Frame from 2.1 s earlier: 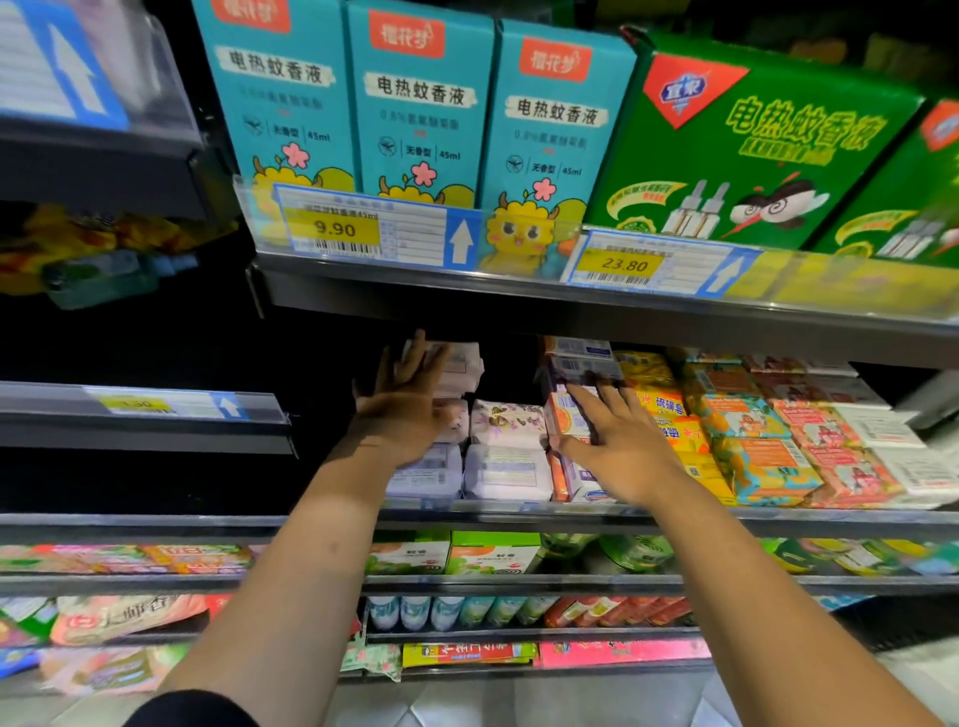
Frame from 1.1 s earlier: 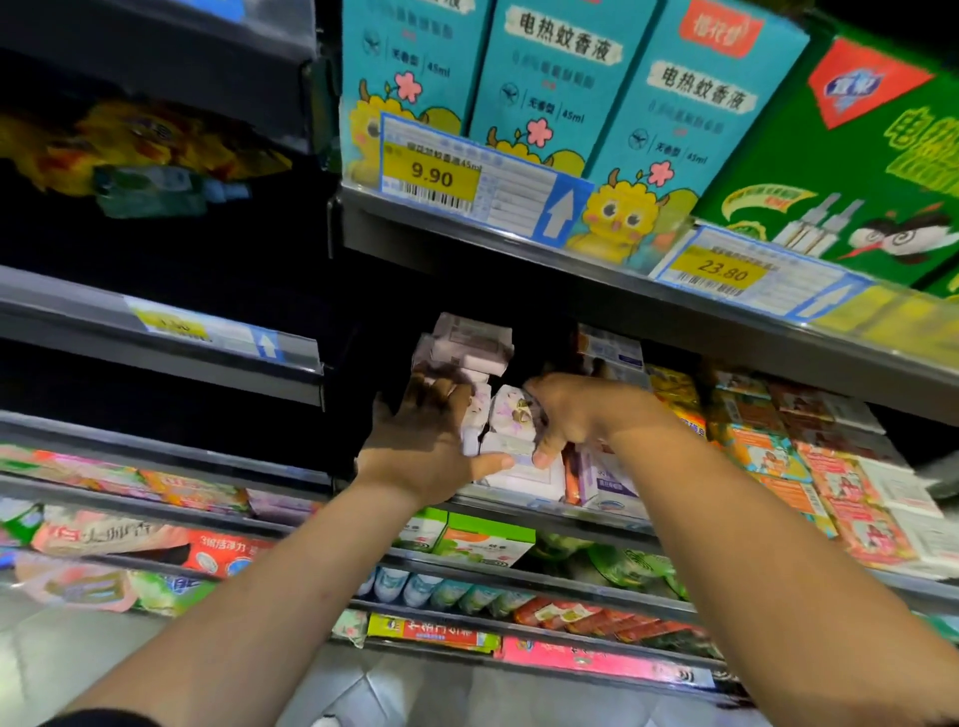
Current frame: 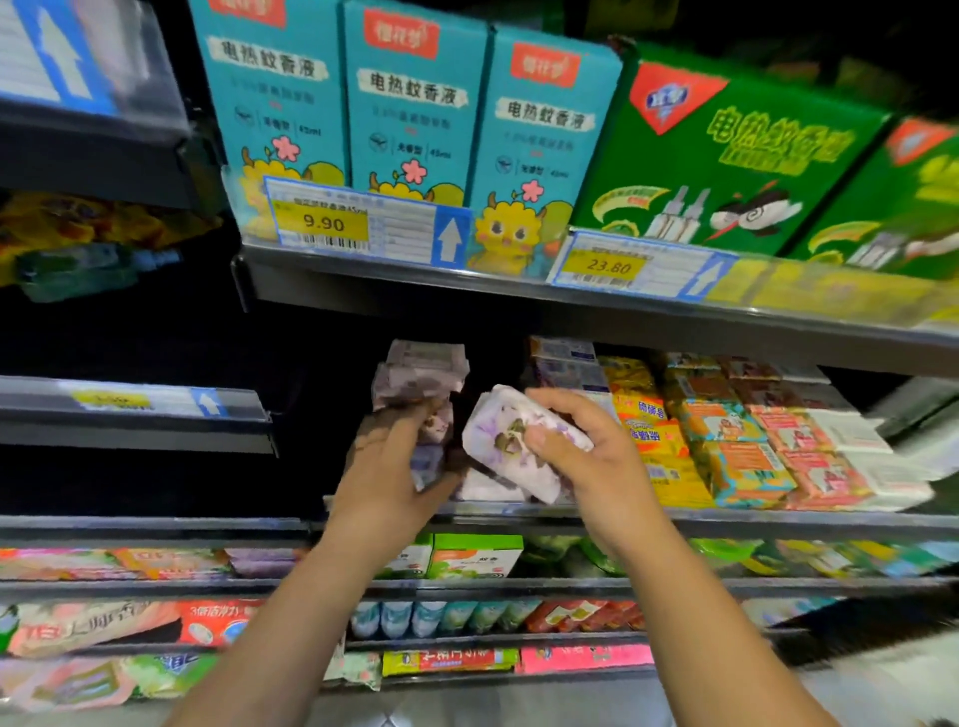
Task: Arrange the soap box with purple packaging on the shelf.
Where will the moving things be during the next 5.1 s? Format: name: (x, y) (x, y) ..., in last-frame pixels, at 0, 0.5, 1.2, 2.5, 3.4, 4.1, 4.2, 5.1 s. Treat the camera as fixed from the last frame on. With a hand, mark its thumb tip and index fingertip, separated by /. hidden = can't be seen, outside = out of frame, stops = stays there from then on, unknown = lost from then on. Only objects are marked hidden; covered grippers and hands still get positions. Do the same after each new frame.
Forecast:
pale purple floral soap pack: (521, 442) (534, 463) (497, 446) (473, 475) (619, 449) (616, 447) (621, 448) (581, 490)
left hand: (460, 469)/(433, 405) (527, 484)/(521, 437) (486, 464)/(460, 395) (451, 497)/(449, 418) (636, 484)/(594, 417) (645, 475)/(572, 382) (638, 493)/(585, 392) (576, 453)/(547, 446)
right hand: (522, 427)/(525, 399) (580, 424)/(530, 442) (511, 516)/(501, 416) (505, 437)/(488, 435) (713, 490)/(643, 421) (605, 495)/(653, 409) (632, 483)/(691, 399) (624, 435)/(609, 477)

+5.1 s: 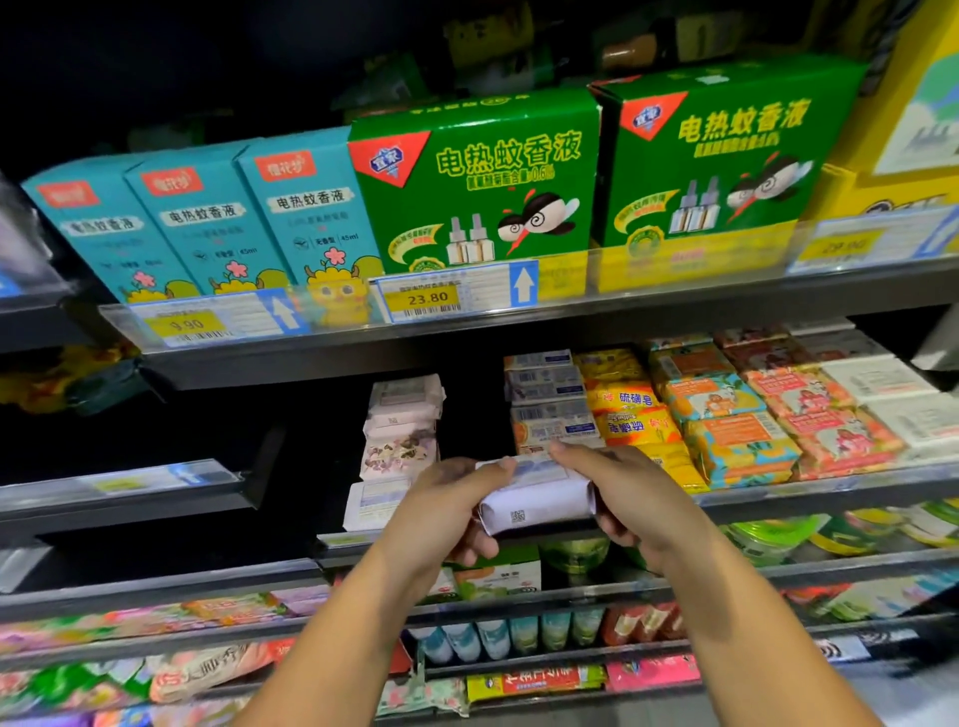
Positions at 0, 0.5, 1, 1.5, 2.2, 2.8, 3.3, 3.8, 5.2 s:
pale purple floral soap pack: (535, 496) (497, 444) (482, 451) (403, 449) (402, 443) (389, 445) stops
pale purple floral soap pack: hidden (479, 494) (479, 494) (479, 494) (479, 494) (479, 494) (482, 487) (472, 450) (517, 484)
left hand: (510, 461)/(497, 458) (503, 445)/(490, 420) (498, 490)/(470, 403) (414, 485)/(385, 429) (410, 478)/(382, 434) (414, 482)/(374, 432) (411, 483)/(375, 434) (411, 484)/(373, 428) (487, 510)/(479, 441)
right hand: (556, 436)/(566, 478) (526, 434)/(518, 416) (490, 459)/(500, 405) (514, 444)/(525, 389) (513, 440)/(524, 388) (464, 476)/(461, 455) (466, 500)/(470, 467) (459, 480)/(450, 434) (533, 459)/(515, 447)

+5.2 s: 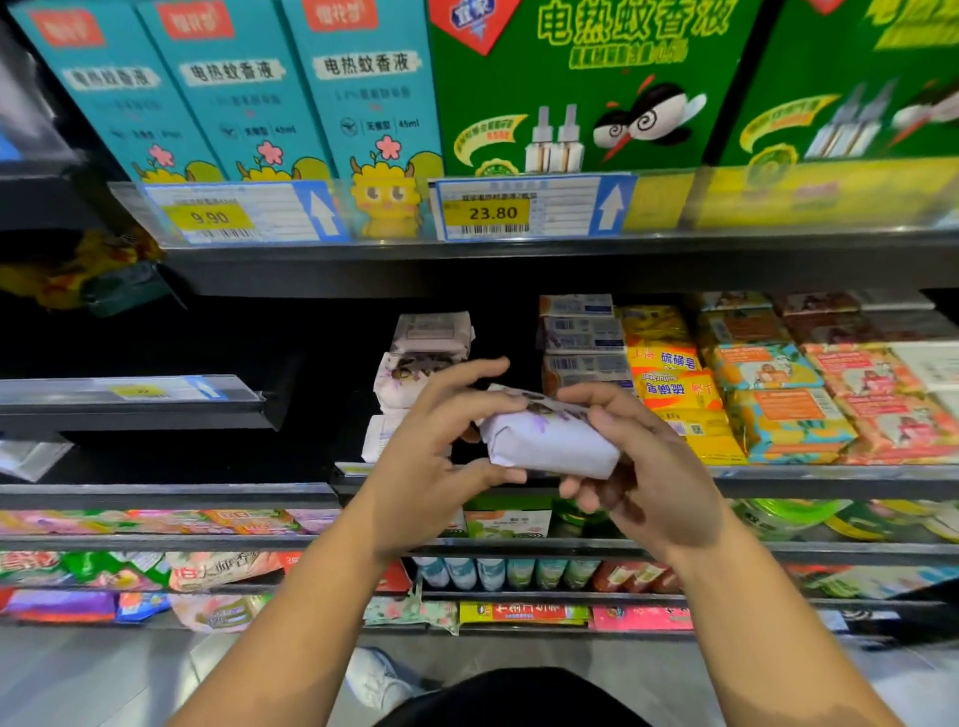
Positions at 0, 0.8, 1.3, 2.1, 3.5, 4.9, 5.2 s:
pale purple floral soap pack: (550, 436) (527, 448) (511, 435) (527, 442) (501, 408) (497, 439) (497, 439)
left hand: (523, 460)/(523, 387) (520, 488)/(509, 403) (496, 491)/(484, 397) (520, 460)/(480, 381) (506, 438)/(483, 402) (467, 460)/(466, 436) (430, 405)/(415, 348)
right hand: (579, 413)/(560, 398) (567, 460)/(541, 408) (529, 410)/(520, 383) (521, 499)/(540, 414) (535, 389)/(527, 375) (539, 405)/(541, 361) (486, 377)/(487, 334)

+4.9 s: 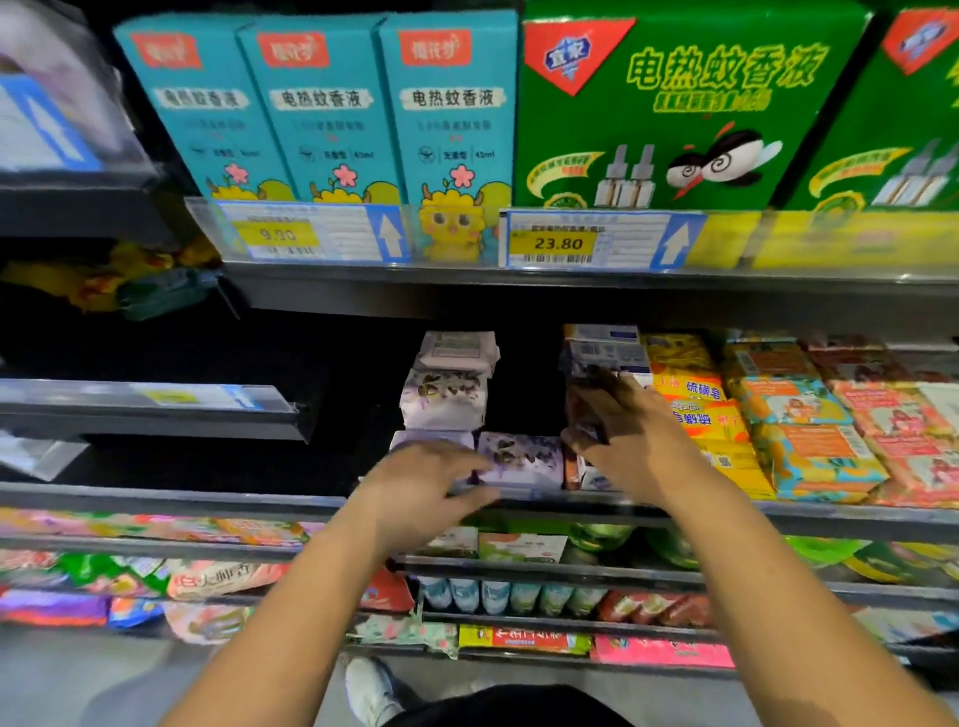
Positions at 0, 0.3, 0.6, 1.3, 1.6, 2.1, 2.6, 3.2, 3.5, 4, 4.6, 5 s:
pale purple floral soap pack: (444, 399) (448, 400) (435, 403) (427, 399) (438, 395) (523, 395) (526, 414) stops
pale purple floral soap pack: (457, 352) (457, 352) (457, 352) (473, 362) (512, 355) (581, 350) (550, 352) (515, 366) (507, 374) hidden hidden hidden
pale purple floral soap pack: hidden hidden hidden hidden hidden (440, 372) (440, 372) (440, 372) (440, 372) (440, 372) (439, 368) (497, 360)
left hand: (495, 482)/(492, 457) (457, 424)/(443, 366) (459, 431)/(434, 371) (453, 427)/(410, 397) (470, 415)/(428, 390) (532, 424)/(519, 360) (524, 434)/(516, 382) (498, 448)/(444, 376) (500, 445)/(445, 373) (462, 432)/(405, 380) (461, 433)/(392, 378) (469, 428)/(411, 378)
right hand: (566, 429)/(569, 385) (514, 398)/(515, 355) (495, 383)/(492, 330) (471, 406)/(481, 356) (514, 401)/(517, 334) (578, 383)/(618, 398) (548, 377)/(582, 387) (516, 390)/(525, 340) (505, 392)/(519, 350) (452, 390)/(462, 334) (450, 401)/(439, 336) (486, 371)/(492, 329)

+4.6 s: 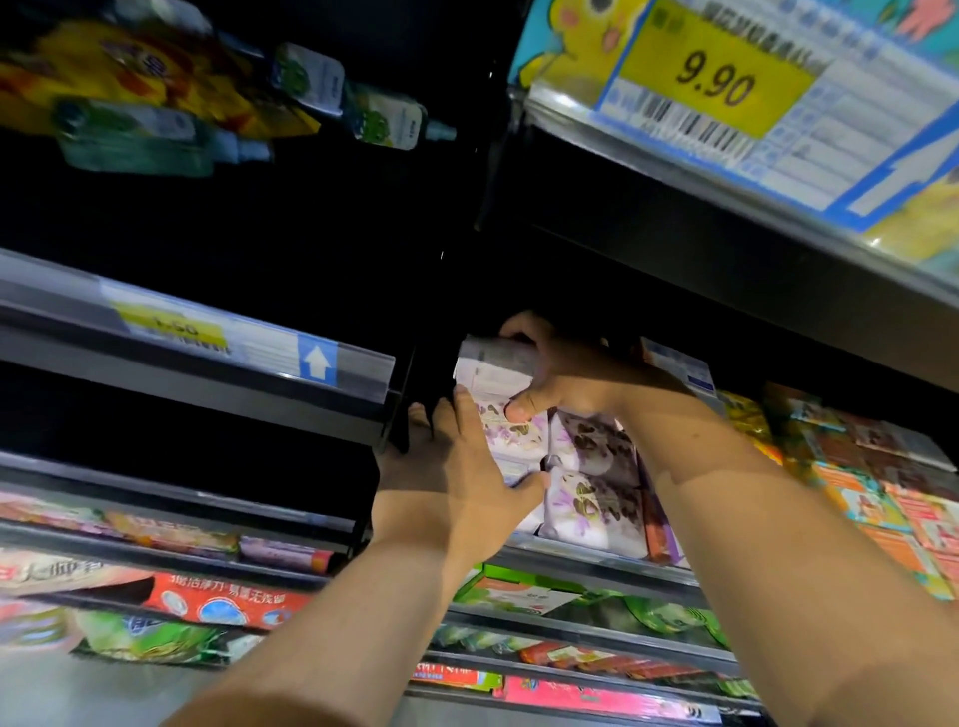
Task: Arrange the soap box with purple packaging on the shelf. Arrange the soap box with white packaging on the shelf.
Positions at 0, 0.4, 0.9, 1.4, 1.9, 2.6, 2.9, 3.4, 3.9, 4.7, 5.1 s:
pale purple floral soap pack: (563, 503) (563, 503) (563, 503) (563, 503) (563, 503) (587, 500) (592, 507) (621, 495) (783, 567) (794, 574) (811, 560)
pale purple floral soap pack: (509, 430) (509, 430) (532, 418) (553, 398) (630, 442) (622, 436) stops
pale purple floral soap pack: (499, 369) (597, 382) (604, 391) (614, 395) (604, 380) stops
white Safeguard soap box: (696, 523) (696, 523) (696, 523) (696, 523) (696, 523) (696, 523) (696, 523) (696, 523) (696, 523) (717, 524) (718, 524)
left hand: (543, 465)/(454, 370) (551, 461)/(468, 374) (541, 440)/(515, 371) (552, 434)/(529, 349) (623, 484)/(604, 355) (565, 501)/(532, 432) (532, 491)/(528, 449) (539, 491)/(523, 417) (640, 531)/(641, 462) (689, 498)/(662, 431) (688, 493)/(662, 449)
right hand: (508, 414)/(502, 329) (586, 393)/(598, 342) (610, 424)/(616, 354) (634, 412)/(642, 371) (635, 407)/(637, 378) (628, 407)/(643, 353) (631, 410)/(632, 374) (637, 434)/(635, 385) (706, 440)/(692, 437) (729, 566)/(754, 484) (733, 573)/(753, 476)

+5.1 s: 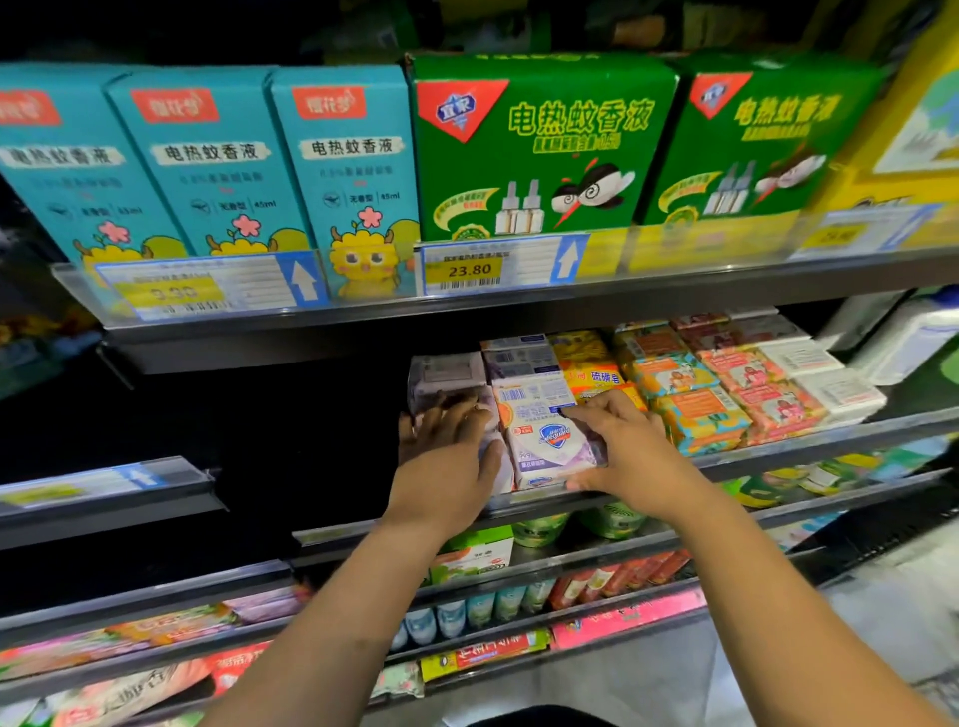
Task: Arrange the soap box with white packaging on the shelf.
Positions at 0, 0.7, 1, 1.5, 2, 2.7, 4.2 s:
white Safeguard soap box: (551, 445) (566, 454) (574, 454) (567, 473) (569, 465) (570, 451) (589, 479)
left hand: (496, 437)/(485, 410) (563, 476)/(561, 427) (577, 440)/(563, 405) (568, 457)/(550, 426) (573, 492)/(561, 450) (577, 466)/(557, 418) (647, 528)/(609, 445)
right hand: (564, 477)/(562, 399) (586, 444)/(579, 417) (607, 440)/(606, 393) (615, 477)/(595, 451) (634, 488)/(608, 449) (638, 462)/(619, 434) (626, 515)/(641, 414)

